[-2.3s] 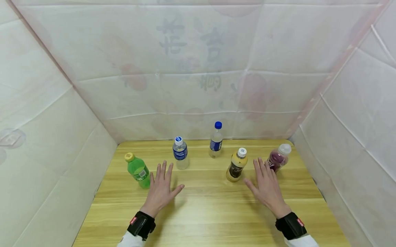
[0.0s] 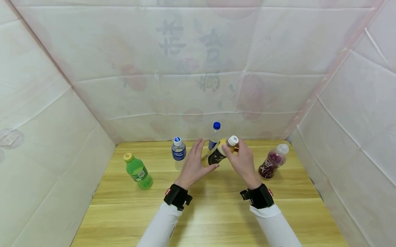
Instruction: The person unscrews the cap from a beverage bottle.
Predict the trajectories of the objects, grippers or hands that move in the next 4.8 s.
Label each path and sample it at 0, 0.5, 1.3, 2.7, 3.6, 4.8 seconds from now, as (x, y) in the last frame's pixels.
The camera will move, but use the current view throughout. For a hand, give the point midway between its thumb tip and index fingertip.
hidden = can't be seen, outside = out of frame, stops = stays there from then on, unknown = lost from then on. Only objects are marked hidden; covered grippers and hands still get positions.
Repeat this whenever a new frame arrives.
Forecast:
yellow tea bottle with dark label: (220, 153) (214, 150) (198, 159) (199, 162) (200, 162) (198, 165)
small white bottle cap: (233, 140) (225, 141) (213, 148) (212, 150) (212, 150) (213, 156)
left hand: (209, 154) (210, 152) (195, 161) (196, 163) (197, 165) (195, 167)
right hand: (224, 145) (216, 145) (213, 143) (209, 149) (208, 152) (213, 149)

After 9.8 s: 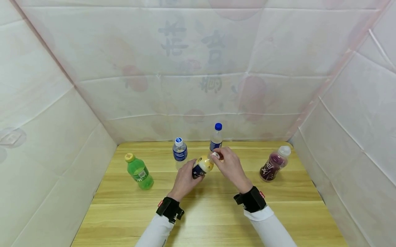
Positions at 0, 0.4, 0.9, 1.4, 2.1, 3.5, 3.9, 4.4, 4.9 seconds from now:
small white bottle cap: (215, 155) (214, 156) (214, 156) (216, 156) (223, 156) (234, 179) (234, 180) (234, 180) hidden
right hand: (210, 155) (209, 156) (209, 156) (210, 156) (217, 157) (230, 182) (230, 183) (230, 183) (221, 167)

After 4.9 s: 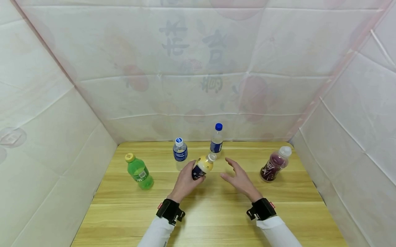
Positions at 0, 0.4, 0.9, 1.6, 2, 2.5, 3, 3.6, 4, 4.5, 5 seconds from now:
yellow tea bottle with dark label: (202, 168) (205, 169) (208, 171) (212, 170) (226, 162) (239, 154) (241, 153) stops
left hand: (199, 171) (202, 172) (205, 173) (204, 174) (196, 173) (191, 174) (188, 176) (188, 176) (188, 177) (187, 175) (185, 175)
right hand: (221, 167) (214, 165) (208, 167) (215, 163) (229, 155) (240, 147) (242, 146) (243, 145) (245, 145) (258, 140) (281, 141)

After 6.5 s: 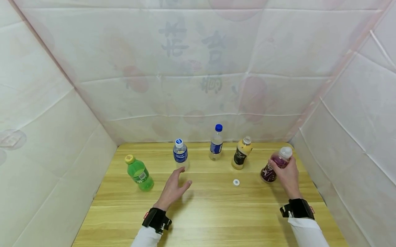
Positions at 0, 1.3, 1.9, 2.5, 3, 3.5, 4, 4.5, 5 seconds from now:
purple drink bottle: (275, 165) (262, 165) (243, 163) (227, 162) (225, 162) (223, 163) (213, 165) (210, 168) (209, 170)
wide translucent bottle cap: (286, 152) (283, 148) (266, 145) (248, 145) (239, 148) (235, 150) (228, 152) (225, 156) (225, 157)
left hand: (184, 176) (188, 174) (199, 171) (212, 167) (216, 166) (215, 166) (208, 169) (204, 172) (203, 173)
right hand: (279, 159) (267, 156) (249, 152) (233, 151) (224, 155) (220, 157) (227, 152) (222, 152) (218, 155)

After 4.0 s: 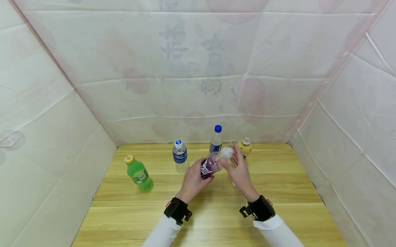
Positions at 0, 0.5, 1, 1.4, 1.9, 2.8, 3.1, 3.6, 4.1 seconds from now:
purple drink bottle: (212, 164) (209, 168) (209, 169) (208, 171) (207, 171) (208, 172) stops
wide translucent bottle cap: (227, 152) (224, 156) (224, 157) (224, 158) (224, 159) (224, 160) stops
left hand: (207, 169) (204, 173) (203, 174) (202, 175) (203, 176) (203, 179) stops
right hand: (226, 152) (221, 152) (218, 155) (217, 158) (217, 159) stops

